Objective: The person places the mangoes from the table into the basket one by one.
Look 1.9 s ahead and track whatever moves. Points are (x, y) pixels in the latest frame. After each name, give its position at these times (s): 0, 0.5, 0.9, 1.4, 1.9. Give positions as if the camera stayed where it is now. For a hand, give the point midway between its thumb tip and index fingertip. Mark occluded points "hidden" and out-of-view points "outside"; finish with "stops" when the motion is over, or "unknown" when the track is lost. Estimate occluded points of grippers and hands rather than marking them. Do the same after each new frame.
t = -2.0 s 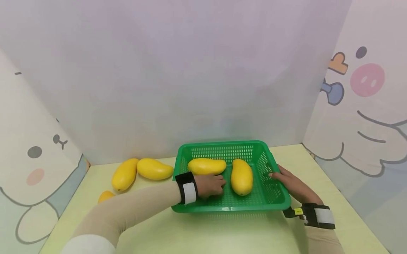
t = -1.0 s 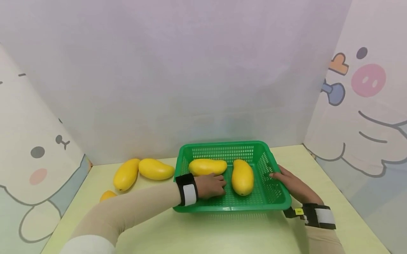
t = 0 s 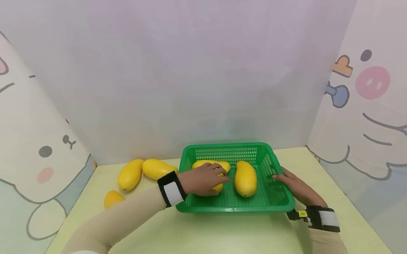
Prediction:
left hand: (226, 187) (216, 176) (199, 167) (186, 169) (177, 170)

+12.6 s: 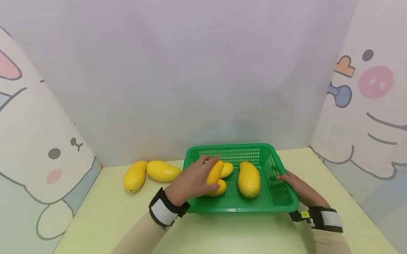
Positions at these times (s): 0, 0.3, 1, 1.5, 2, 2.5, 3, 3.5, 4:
small orange-yellow mango: (214, 173) (221, 173) (233, 175) (235, 180) (236, 186) (237, 191) (239, 195) (241, 197) (242, 198)
left hand: (223, 170) (228, 171) (240, 174) (241, 181) (242, 188) (242, 195) (243, 197) (247, 196) (247, 197)

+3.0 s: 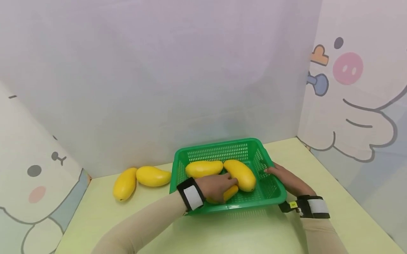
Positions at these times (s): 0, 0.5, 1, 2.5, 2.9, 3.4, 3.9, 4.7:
left hand: (233, 194) (237, 193) (238, 194) (239, 193) (239, 192) (240, 193) (240, 192) (233, 184)

